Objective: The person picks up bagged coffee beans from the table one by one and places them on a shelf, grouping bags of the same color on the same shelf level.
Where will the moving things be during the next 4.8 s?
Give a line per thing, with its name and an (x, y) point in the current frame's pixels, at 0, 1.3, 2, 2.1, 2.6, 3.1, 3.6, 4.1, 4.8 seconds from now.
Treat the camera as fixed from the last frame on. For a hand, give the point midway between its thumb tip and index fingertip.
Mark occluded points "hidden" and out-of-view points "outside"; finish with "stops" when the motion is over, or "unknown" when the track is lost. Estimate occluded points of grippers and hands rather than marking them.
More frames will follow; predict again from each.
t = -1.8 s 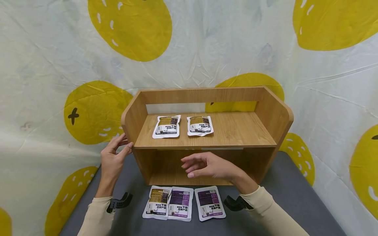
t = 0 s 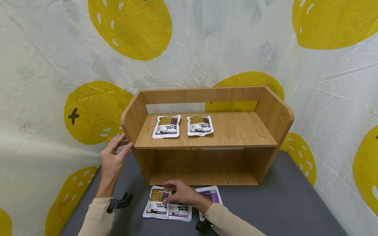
yellow and white coffee bag: (158, 203) (152, 207) (158, 200) (160, 200) (168, 202) (170, 202) (174, 197) (178, 191) (185, 180)
right hand: (166, 194) (160, 199) (165, 195) (166, 193) (170, 193) (172, 189) (174, 190) (181, 183) (191, 173)

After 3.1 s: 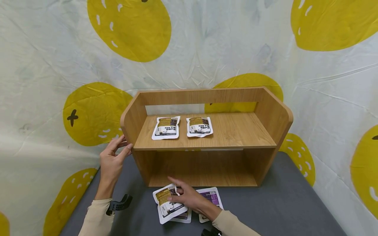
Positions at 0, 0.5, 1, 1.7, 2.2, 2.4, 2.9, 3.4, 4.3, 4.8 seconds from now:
yellow and white coffee bag: (169, 203) (174, 199) (178, 192) (185, 181) (195, 167) (199, 162) (210, 149) (223, 137) (232, 124) (231, 124)
right hand: (171, 190) (174, 191) (180, 184) (190, 174) (201, 161) (206, 156) (219, 144) (232, 132) (241, 118) (240, 118)

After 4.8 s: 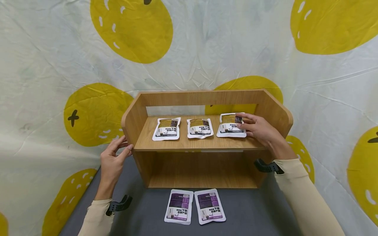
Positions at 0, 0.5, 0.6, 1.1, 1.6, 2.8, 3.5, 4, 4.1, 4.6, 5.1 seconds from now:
right hand: (241, 119) (240, 119) (240, 119) (244, 120) (244, 125) (225, 166) (218, 181) (217, 188) (217, 191) (216, 196) (215, 202)

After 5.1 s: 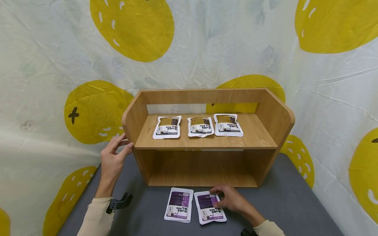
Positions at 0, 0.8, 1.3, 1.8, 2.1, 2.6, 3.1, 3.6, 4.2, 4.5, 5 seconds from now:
purple and white coffee bag: (210, 207) (209, 212) (209, 213) (208, 213) (208, 211) (207, 204) (204, 199) (195, 198) (184, 192) (181, 190) (174, 187)
right hand: (215, 201) (213, 201) (211, 203) (210, 201) (210, 204) (211, 201) (210, 198) (202, 201) (193, 198) (190, 198) (183, 196)

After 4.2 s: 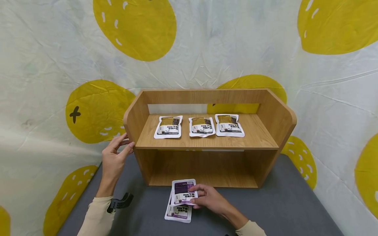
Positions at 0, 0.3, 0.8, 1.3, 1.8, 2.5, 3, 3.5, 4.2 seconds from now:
purple and white coffee bag: (184, 192) (181, 190) (175, 187) (169, 184) (168, 182) (167, 177) (168, 173) (167, 170) (168, 169)
right hand: (193, 198) (190, 198) (184, 196) (178, 192) (177, 192) (176, 188) (176, 184) (176, 182) (182, 191)

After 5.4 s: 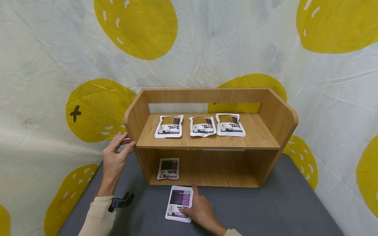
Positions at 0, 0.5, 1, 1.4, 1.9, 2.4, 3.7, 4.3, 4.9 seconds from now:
purple and white coffee bag: (180, 203) (182, 204) (185, 206) (187, 200) (191, 191) (196, 182) (195, 174) stops
right hand: (190, 199) (188, 208) (193, 211) (197, 207) (201, 198) (205, 190) (206, 187) (207, 184) (209, 181)

